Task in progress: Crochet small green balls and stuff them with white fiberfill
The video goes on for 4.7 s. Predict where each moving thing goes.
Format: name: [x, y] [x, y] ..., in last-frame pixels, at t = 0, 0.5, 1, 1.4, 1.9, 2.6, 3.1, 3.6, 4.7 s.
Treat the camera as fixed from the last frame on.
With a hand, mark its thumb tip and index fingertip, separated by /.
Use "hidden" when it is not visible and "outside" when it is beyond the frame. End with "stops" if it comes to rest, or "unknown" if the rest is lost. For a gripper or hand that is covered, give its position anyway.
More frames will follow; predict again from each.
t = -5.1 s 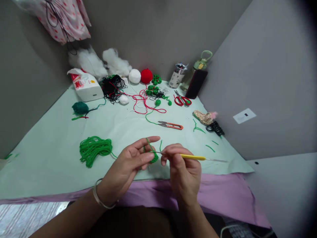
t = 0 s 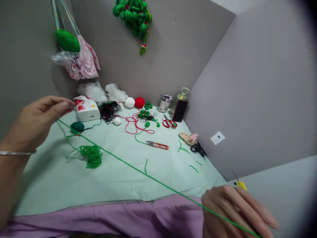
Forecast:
yellow-handled crochet hook: [242, 186] [211, 169] [173, 164] [168, 162] [168, 176] [165, 167] [172, 172] [176, 180] [162, 162]
small green crochet piece: [260, 236] [225, 208] [159, 188] [155, 181] [140, 175] [137, 171] [136, 169] [136, 169] [144, 173]
right hand: [262, 218]/[268, 225] [222, 187]/[228, 199] [169, 172]/[165, 181] [164, 163]/[158, 170] [155, 170]/[148, 171] [154, 165]/[149, 166] [158, 169]/[148, 169] [159, 173]/[150, 171] [159, 160]/[155, 164]

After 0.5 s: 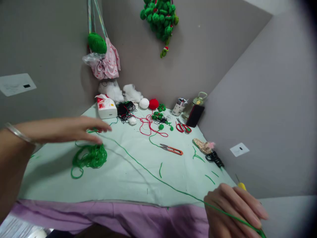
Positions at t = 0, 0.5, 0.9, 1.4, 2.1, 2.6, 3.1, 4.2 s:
yellow-handled crochet hook: [242, 186] [206, 177] [201, 175] [200, 189] [193, 178] [201, 184] [207, 194] [186, 170]
small green crochet piece: [261, 233] [192, 201] [187, 192] [166, 182] [161, 177] [159, 174] [160, 175] [166, 179]
right hand: [258, 209]/[265, 224] [203, 186]/[198, 194] [196, 175]/[189, 181] [183, 179]/[176, 179] [180, 173]/[175, 174] [183, 178]/[174, 177] [185, 183]/[177, 180] [183, 168]/[177, 172]

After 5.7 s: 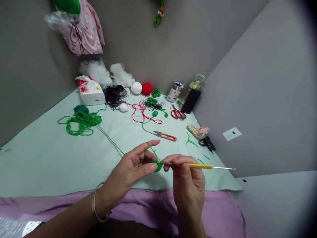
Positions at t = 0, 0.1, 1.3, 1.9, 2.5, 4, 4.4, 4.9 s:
yellow-handled crochet hook: [197, 166] [199, 167] [195, 171] [195, 164] [169, 196] [198, 169] [173, 200] [197, 174]
left hand: [159, 162]/[159, 141] [159, 163]/[159, 142] [163, 161]/[164, 145] [165, 167]/[165, 146] [163, 163]/[160, 142] [157, 165]/[161, 147] [159, 166]/[160, 144] [166, 165]/[165, 146]
right hand: [183, 162]/[174, 164] [184, 164]/[174, 166] [179, 163]/[172, 163] [179, 159]/[172, 161] [165, 171]/[158, 165] [181, 166]/[172, 165] [164, 174]/[156, 169] [173, 166]/[166, 164]

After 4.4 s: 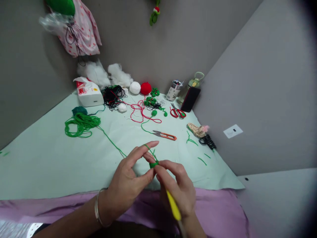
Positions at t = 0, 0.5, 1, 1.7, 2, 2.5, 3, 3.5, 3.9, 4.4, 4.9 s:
yellow-handled crochet hook: [171, 201] [195, 174] [191, 168] [171, 200] [193, 169] [195, 169] [199, 166] [205, 179] [176, 194] [195, 164] [185, 155]
small green crochet piece: [154, 165] [159, 167] [162, 170] [160, 165] [162, 169] [161, 167] [156, 164] [157, 165] [160, 163] [162, 168] [161, 165]
left hand: [157, 167]/[158, 144] [164, 165]/[163, 146] [163, 166]/[165, 149] [162, 164]/[161, 144] [164, 165]/[166, 148] [163, 162]/[165, 147] [158, 167]/[163, 147] [162, 161]/[164, 148] [165, 163]/[165, 146] [166, 169]/[166, 147] [163, 166]/[165, 146]
right hand: [162, 174]/[154, 169] [171, 166]/[164, 164] [175, 161]/[168, 162] [166, 173]/[159, 167] [177, 163]/[169, 163] [180, 163]/[171, 162] [181, 164]/[172, 165] [183, 170]/[174, 166] [168, 169]/[164, 164] [178, 160]/[172, 161] [181, 152]/[174, 159]

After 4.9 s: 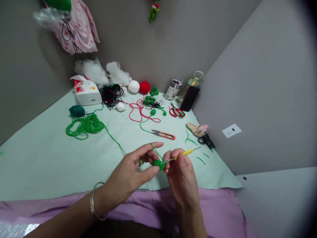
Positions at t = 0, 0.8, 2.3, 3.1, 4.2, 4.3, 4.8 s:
yellow-handled crochet hook: [183, 155] [189, 192] [196, 164] [168, 202] [190, 165] [189, 167] [191, 168]
small green crochet piece: [159, 165] [159, 169] [155, 166] [161, 165] [158, 171] stops
right hand: [180, 152]/[173, 159] [171, 171]/[164, 166] [180, 163]/[172, 166] [162, 172]/[155, 166] [177, 163]/[169, 165] [175, 164]/[165, 164] [173, 165]/[168, 165]

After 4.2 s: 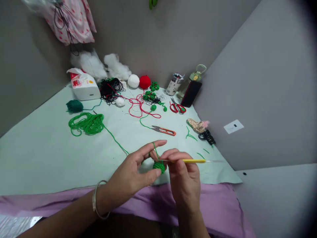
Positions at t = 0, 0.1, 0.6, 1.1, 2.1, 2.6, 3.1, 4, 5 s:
yellow-handled crochet hook: [192, 161] [191, 163] [192, 164] [191, 186] [194, 165] [201, 174] [202, 171] [190, 170] [176, 198]
small green crochet piece: [159, 167] [159, 167] [160, 168] [152, 160] [155, 162] [154, 158] [154, 160] [159, 171] [155, 162]
left hand: [161, 168]/[164, 141] [162, 168]/[162, 139] [161, 165]/[160, 137] [154, 162]/[154, 134] [160, 159]/[160, 147] [158, 154]/[159, 153] [157, 156]/[158, 154] [162, 170]/[157, 135] [161, 163]/[155, 134]
right hand: [179, 159]/[170, 161] [176, 160]/[166, 160] [175, 161]/[169, 161] [168, 168]/[159, 165] [174, 157]/[169, 156] [178, 161]/[172, 160] [182, 161]/[176, 159] [170, 164]/[164, 164] [162, 170]/[157, 166]

